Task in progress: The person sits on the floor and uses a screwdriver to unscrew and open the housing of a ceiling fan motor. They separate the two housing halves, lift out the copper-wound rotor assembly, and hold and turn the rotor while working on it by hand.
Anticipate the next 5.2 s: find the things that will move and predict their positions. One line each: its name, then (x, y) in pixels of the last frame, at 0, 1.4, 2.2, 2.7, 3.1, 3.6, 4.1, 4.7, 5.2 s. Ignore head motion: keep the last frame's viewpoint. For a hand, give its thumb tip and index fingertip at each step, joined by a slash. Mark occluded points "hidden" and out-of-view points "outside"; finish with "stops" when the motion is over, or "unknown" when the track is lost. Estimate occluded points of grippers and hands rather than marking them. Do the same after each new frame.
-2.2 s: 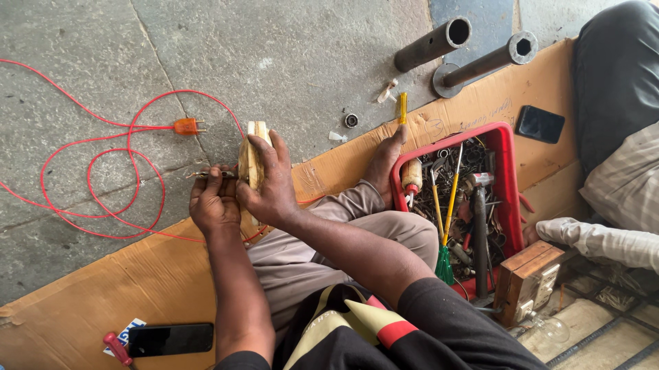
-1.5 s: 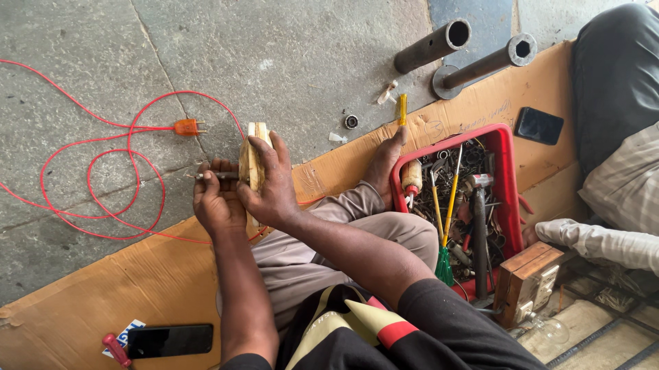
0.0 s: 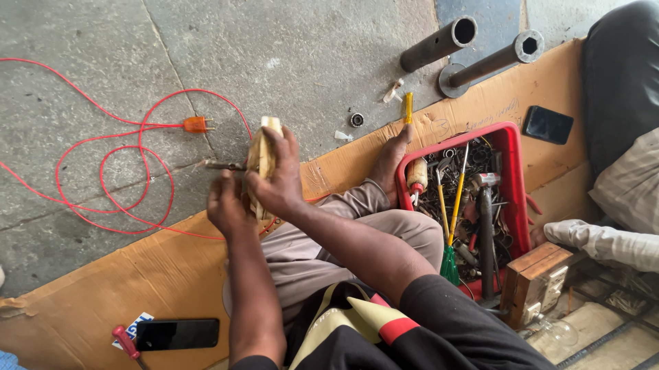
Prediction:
cream ceiling fan motor: (262, 168) (271, 266) (261, 188) (277, 187) (279, 189) stops
left hand: (225, 168)/(226, 169) (269, 290)/(232, 225) (247, 171)/(234, 172) (272, 168)/(221, 155) (275, 171)/(225, 162) stops
right hand: (252, 170)/(269, 123) (358, 221)/(334, 181) (288, 173)/(272, 202) (308, 138)/(299, 126) (301, 142)/(307, 138) (300, 145)/(299, 138) (296, 144)/(304, 140) (298, 146)/(299, 136) (302, 141)/(301, 132)

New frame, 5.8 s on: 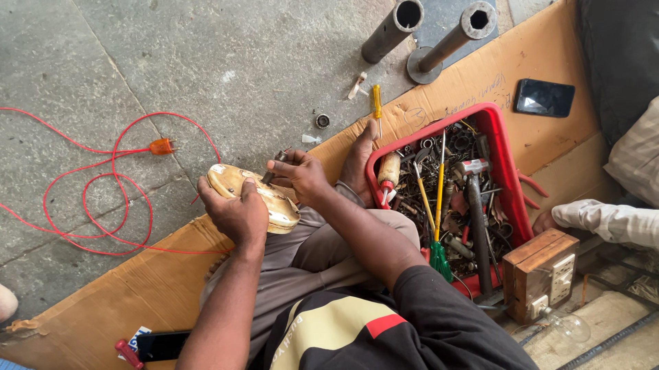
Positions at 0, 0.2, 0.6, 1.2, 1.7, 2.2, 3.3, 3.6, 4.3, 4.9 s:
right hand: (262, 155)/(276, 153) (267, 159)/(265, 146) (263, 156)/(273, 148) (265, 158)/(266, 146) (265, 159)/(267, 150) (265, 154)/(267, 145) stops

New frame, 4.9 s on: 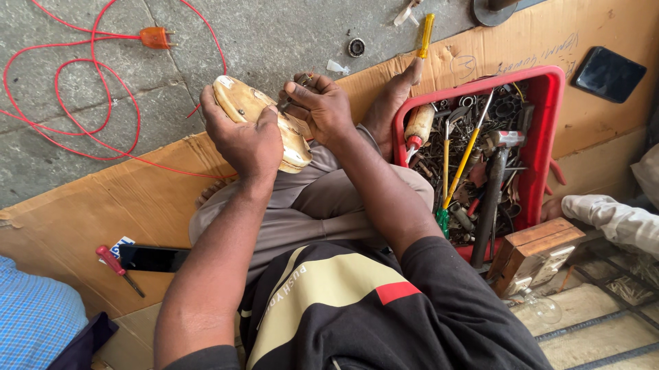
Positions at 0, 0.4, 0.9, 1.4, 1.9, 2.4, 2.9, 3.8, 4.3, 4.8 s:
cream ceiling fan motor: (264, 123) (262, 124) (263, 123) (244, 142) (251, 123) (256, 118) (257, 100) (278, 87) stops
long yellow screwdriver with green handle: (458, 175) (458, 175) (458, 175) (458, 175) (455, 172) (542, 157) (456, 145) (398, 76) (385, 69) (359, 54)
left hand: (267, 111)/(208, 86) (267, 112)/(207, 87) (267, 111)/(206, 86) (205, 123)/(193, 111) (202, 113)/(211, 95) (201, 102)/(225, 73) (224, 101)/(232, 85) (246, 109)/(259, 104) (246, 108)/(262, 105) (241, 106)/(261, 105)
right hand: (286, 77)/(289, 70) (286, 79)/(287, 67) (286, 75)/(290, 69) (477, 140)/(476, 139) (445, 184)/(454, 180) (509, 243)/(544, 212) (556, 132)/(588, 98) (446, 69)/(545, 32) (428, 61)/(519, 13) outside

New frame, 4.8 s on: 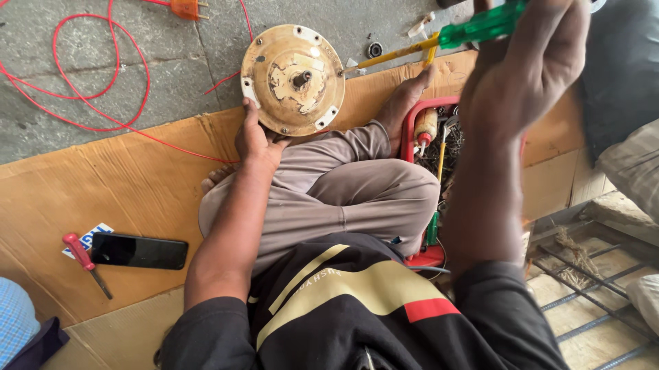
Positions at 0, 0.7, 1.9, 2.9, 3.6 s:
cream ceiling fan motor: (293, 80) (292, 79) (325, 89) stops
long yellow screwdriver with green handle: (432, 42) hidden (396, 61) (390, 62) hidden
left hand: (245, 97)/(260, 100) (245, 97)/(258, 97) (214, 77)/(195, 45) unknown

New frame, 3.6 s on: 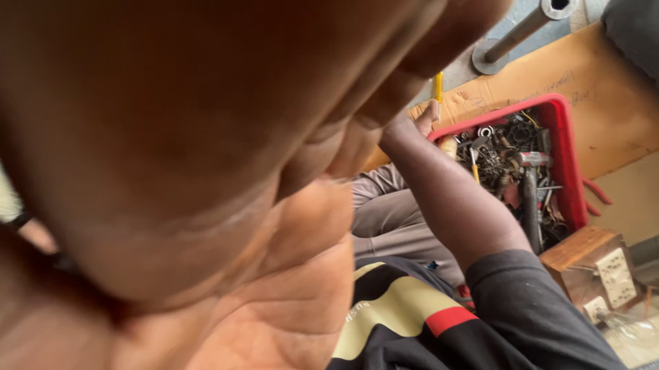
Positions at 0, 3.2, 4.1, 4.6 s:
left hand: (257, 154)/(173, 47) outside/(288, 337) (296, 159)/(294, 153) (296, 158)/(293, 153)
right hand: (345, 52)/(345, 39) (405, 19)/(391, 38) unknown

